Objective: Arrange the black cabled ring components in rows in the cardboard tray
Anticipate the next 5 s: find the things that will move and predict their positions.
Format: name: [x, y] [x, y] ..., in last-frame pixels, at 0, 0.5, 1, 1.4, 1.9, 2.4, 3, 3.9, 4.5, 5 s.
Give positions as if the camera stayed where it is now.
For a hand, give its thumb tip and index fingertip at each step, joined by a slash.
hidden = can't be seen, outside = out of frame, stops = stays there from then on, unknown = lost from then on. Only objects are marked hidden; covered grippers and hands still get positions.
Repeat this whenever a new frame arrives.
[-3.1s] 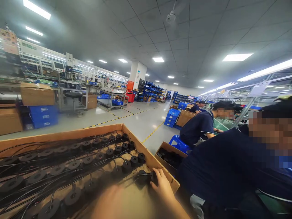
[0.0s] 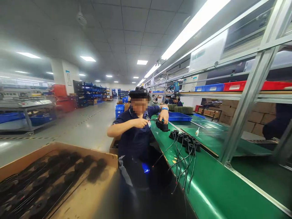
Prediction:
bunch of black cabled rings: [97, 170] [97, 170] [97, 170] [63, 218] [68, 212] [70, 207] [84, 192] [83, 191] [70, 207] [69, 211]
left hand: [148, 122]/[149, 122] outside unknown

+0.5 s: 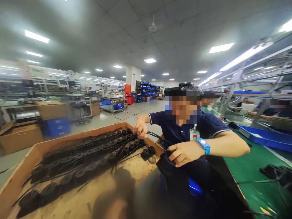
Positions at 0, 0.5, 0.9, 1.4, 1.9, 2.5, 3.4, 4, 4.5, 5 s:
bunch of black cabled rings: [148, 153] [148, 153] [128, 169] [130, 168] [131, 165] [139, 162] [139, 161] [132, 165] stops
right hand: [181, 165]/[178, 168] [134, 173]/[137, 175] [134, 168]/[132, 173] [139, 167]/[133, 169] [142, 165]/[142, 166] [151, 160]/[148, 163] [151, 156]/[147, 154] [143, 155]/[137, 160] [138, 153]/[130, 169] [225, 177]/[216, 171]

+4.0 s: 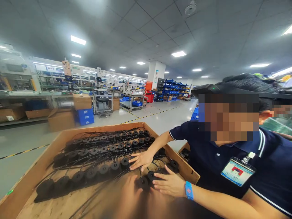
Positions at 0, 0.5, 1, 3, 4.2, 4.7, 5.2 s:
bunch of black cabled rings: hidden hidden hidden hidden hidden outside [133, 187]
left hand: [138, 187]/[137, 177] [96, 196]/[102, 192] [182, 189]/[184, 174] unknown
right hand: [163, 172]/[154, 175] [156, 167]/[144, 188] unknown

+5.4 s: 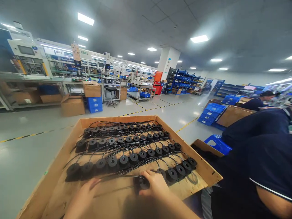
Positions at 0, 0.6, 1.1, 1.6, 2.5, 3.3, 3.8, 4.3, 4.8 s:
bunch of black cabled rings: [147, 182] [146, 181] [146, 179] [147, 179] [151, 181] [150, 185] [152, 188] [139, 196] [139, 196]
left hand: [98, 183]/[100, 181] [94, 180]/[93, 181] [98, 167]/[96, 167] [136, 186]/[137, 174] [134, 194]/[144, 180] [136, 195]/[137, 181] [133, 205]/[134, 182] [79, 190]/[80, 183] [53, 208]/[62, 198]
right hand: [139, 198]/[141, 177] [153, 197]/[146, 173] [143, 186]/[151, 176] [156, 194]/[153, 176] [151, 190]/[156, 179] [153, 190]/[154, 178] unknown

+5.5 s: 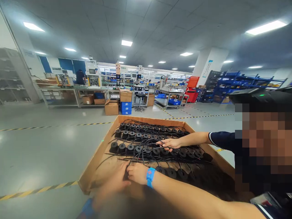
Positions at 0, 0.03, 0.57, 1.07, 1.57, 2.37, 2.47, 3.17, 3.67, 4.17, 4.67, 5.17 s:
black cabled ring: [126, 170] [126, 170] [124, 171] [124, 170] [124, 171] [126, 170] [126, 171] [127, 169] [126, 167] [127, 164] stops
left hand: [128, 183]/[129, 162] [128, 182]/[129, 162] [124, 179]/[126, 165] [125, 178]/[126, 158] [151, 181]/[150, 168] [126, 177]/[129, 161] [127, 176]/[128, 162] [128, 178]/[126, 161] [127, 177]/[126, 160] [150, 184]/[149, 170] [146, 159]/[144, 160] [148, 158]/[148, 159]
right hand: [133, 176]/[129, 184] [132, 176]/[128, 184] [137, 169]/[135, 175] [169, 184]/[160, 179] [202, 193]/[190, 190] unknown

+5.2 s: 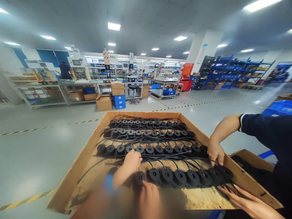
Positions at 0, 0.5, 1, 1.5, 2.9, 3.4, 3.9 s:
black cabled ring: [111, 176] [111, 176] [111, 176] [112, 174] [117, 175] hidden hidden
left hand: [140, 159]/[141, 160] [142, 162]/[140, 161] [141, 161]/[141, 160] [107, 188]/[113, 167] [98, 170]/[100, 171] unknown
right hand: [254, 185]/[236, 184] [166, 198]/[163, 184] [181, 154]/[180, 156] [141, 186]/[143, 173] unknown

